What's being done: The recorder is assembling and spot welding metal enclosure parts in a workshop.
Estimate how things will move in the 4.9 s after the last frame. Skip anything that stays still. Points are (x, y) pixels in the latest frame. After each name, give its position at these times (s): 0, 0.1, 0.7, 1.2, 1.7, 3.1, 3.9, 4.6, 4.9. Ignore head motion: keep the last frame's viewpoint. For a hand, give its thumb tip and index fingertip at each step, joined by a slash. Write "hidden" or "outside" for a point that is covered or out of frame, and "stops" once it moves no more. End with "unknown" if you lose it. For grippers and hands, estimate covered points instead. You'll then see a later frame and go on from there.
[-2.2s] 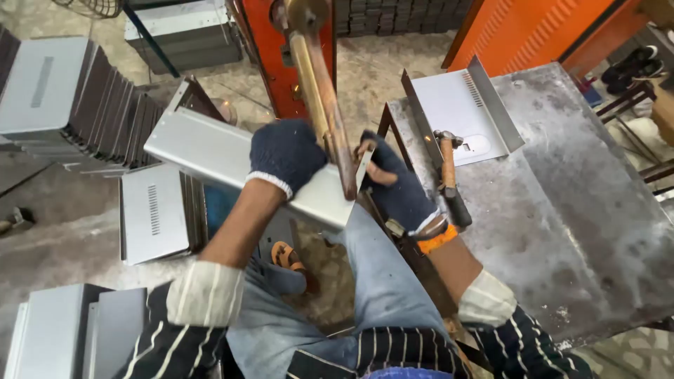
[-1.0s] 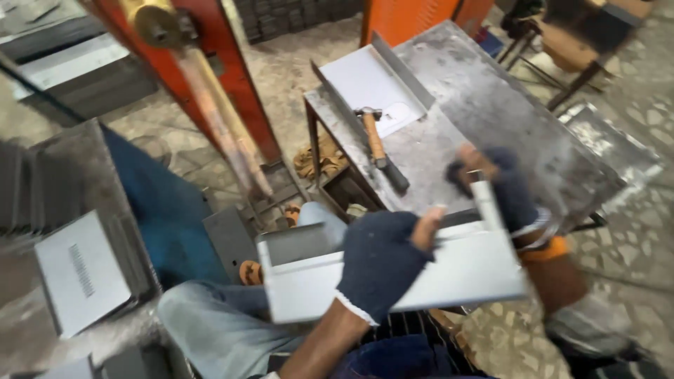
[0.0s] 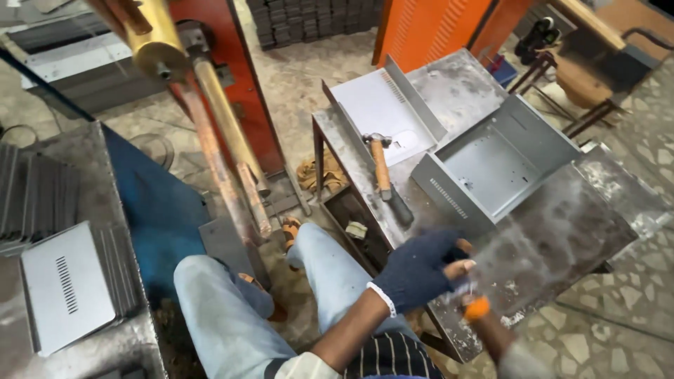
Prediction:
grey folded metal enclosure body: outside outside outside outside outside (277, 189) (309, 169) (290, 192) (288, 192)
vented metal end panel: (67, 286) (67, 286) (67, 286) (67, 286) (67, 286) (67, 286) (17, 275) (230, 268) (249, 265)
left hand: (469, 265)/(464, 247) (470, 267)/(464, 250) (332, 266)/(329, 249) outside outside (249, 287)/(261, 278) outside (204, 275)/(233, 262) (190, 260)/(231, 261)
right hand: (431, 202)/(446, 180) (422, 214)/(435, 192) (347, 223)/(341, 211) (137, 366)/(129, 352) outside (297, 263)/(293, 252) (337, 314)/(334, 295) (302, 289)/(294, 265) (304, 286)/(294, 265)

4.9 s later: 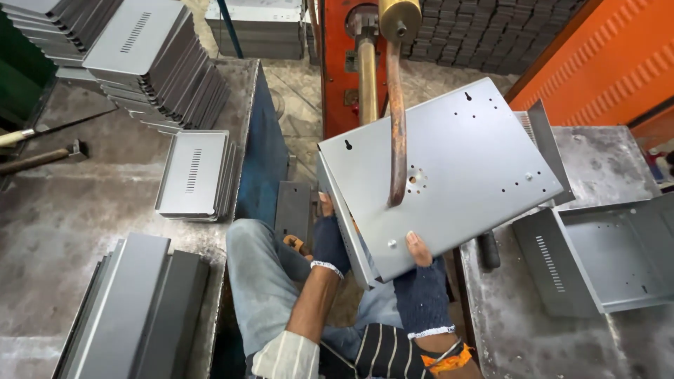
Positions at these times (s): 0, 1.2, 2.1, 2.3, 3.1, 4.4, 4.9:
grey folded metal enclosure body: (438, 177) (456, 134) (455, 130) (453, 131) (437, 149) (438, 135) (455, 130)
vented metal end panel: (345, 226) (361, 164) (359, 159) (359, 159) (422, 234) (423, 226) (446, 215)
left hand: (320, 196)/(346, 214) (396, 233)/(353, 155) (388, 228)/(353, 156) (393, 232)/(353, 158) (359, 204)/(366, 175) (356, 206)/(362, 191) (365, 211)/(377, 180)
right hand: (401, 266)/(407, 243) (430, 189)/(418, 181) (418, 197)/(412, 186) (422, 199)/(417, 188) (493, 198)/(481, 192) (492, 189)/(477, 184) (513, 165)/(486, 161)

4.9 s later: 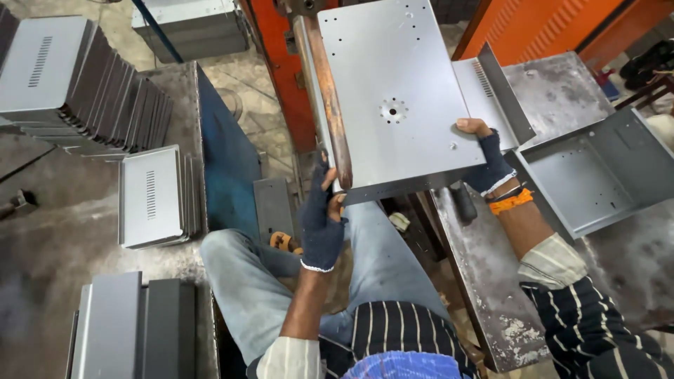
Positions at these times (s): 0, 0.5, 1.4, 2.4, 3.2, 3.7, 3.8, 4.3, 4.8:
grey folded metal enclosure body: (398, 100) (391, 106) (344, 111) (372, 145) (357, 168) (368, 191) (372, 187) (429, 145) (433, 139)
vented metal end panel: (411, 186) (407, 194) (352, 203) (355, 215) (321, 228) (312, 220) (311, 214) (342, 197) (342, 196)
left hand: (330, 203)/(332, 169) (335, 203)/(331, 178) (268, 212)/(273, 205) (337, 200)/(288, 179) (314, 204)/(276, 187) (311, 186)/(277, 159) (311, 189)/(283, 157) (350, 200)/(329, 153) (348, 200)/(326, 154)
right hand: (464, 121)/(439, 123) (448, 160)/(454, 139) (410, 142)/(383, 137) (415, 173)/(414, 153) (455, 163)/(488, 142) (356, 160)/(352, 143) (348, 153)/(354, 152) (373, 135)/(402, 149) (378, 143)/(403, 149)

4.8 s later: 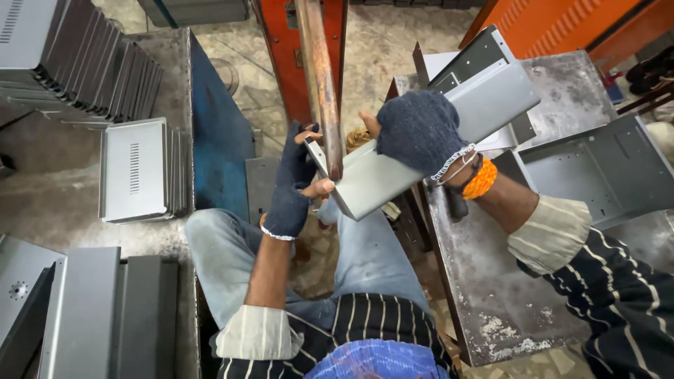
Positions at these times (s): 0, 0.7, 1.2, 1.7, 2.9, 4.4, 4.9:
grey folded metal enclosure body: (427, 128) (418, 116) (409, 124) (412, 150) (229, 154) (230, 140) (244, 129)
vented metal end panel: (329, 181) (313, 166) (315, 174) (308, 201) (136, 71) (143, 65) (154, 61)
left hand: (334, 186)/(315, 136) (326, 155)/(309, 117) (278, 142)/(298, 118) (255, 158)/(299, 144) (300, 132)/(284, 143) (302, 125)/(291, 128) (314, 117)/(302, 114)
right hand: (370, 128)/(395, 137) (356, 100)/(382, 112) (353, 113)/(378, 122) (350, 144)/(377, 154) (341, 192)/(358, 130) (351, 160)/(355, 127) (363, 139)/(359, 115)

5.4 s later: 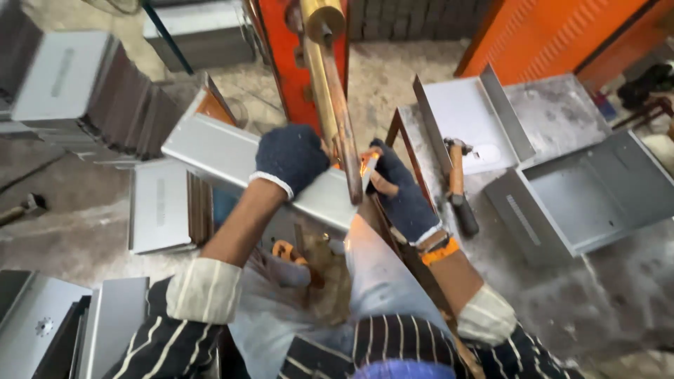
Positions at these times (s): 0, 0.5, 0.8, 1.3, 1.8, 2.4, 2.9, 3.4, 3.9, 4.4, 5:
grey folded metal enclosure body: (269, 168) (311, 253) (432, 309) outside outside (659, 212) stops
vented metal end panel: (205, 105) (217, 233) (328, 303) (607, 139) (670, 110) (613, 139) stops
flat file with black handle: (462, 208) (462, 208) (462, 208) (462, 208) (462, 208) (466, 180) (467, 183) (381, 226) (376, 248) (378, 241) (469, 190)
wooden-handled ball-peen hammer: (456, 168) (456, 168) (456, 168) (456, 168) (456, 168) (479, 149) (481, 155) (478, 180) stops
left hand: (322, 154)/(315, 152) (348, 202)/(331, 217) (430, 231)/(400, 256) (610, 326)/(653, 277) (499, 272)/(492, 260) (436, 234)/(440, 231) (310, 190)/(322, 201) (327, 137)/(340, 135) (337, 156)/(354, 150) (338, 135)/(361, 130) (351, 211)/(349, 206)
right hand: (374, 173)/(373, 144) (409, 239)/(398, 171) (478, 190)/(441, 202) outside (656, 211)/(660, 226) (463, 186)/(480, 178) (458, 197)/(453, 181) (389, 271)/(384, 276) (385, 274)/(368, 282) (379, 259)/(363, 268) (462, 201)/(463, 211)

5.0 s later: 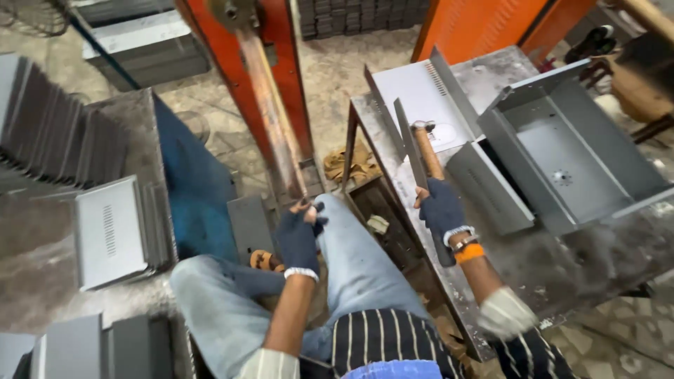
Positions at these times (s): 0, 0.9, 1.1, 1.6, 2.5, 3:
grey folded metal enclosure body: (72, 350) (72, 350) (72, 350) outside outside (327, 90)
flat file with black handle: (419, 177) (406, 186) (406, 186) (406, 186) (406, 186) hidden
left hand: (310, 210)/(307, 205) (220, 253)/(210, 236) (119, 333)/(67, 353) outside/(7, 355) (55, 355)/(51, 288) (320, 245)/(298, 209)
right hand: (417, 189)/(420, 198) (304, 244)/(293, 225) (232, 297)/(221, 276) (105, 355)/(21, 358) (86, 347)/(1, 264) (333, 200)/(327, 184)

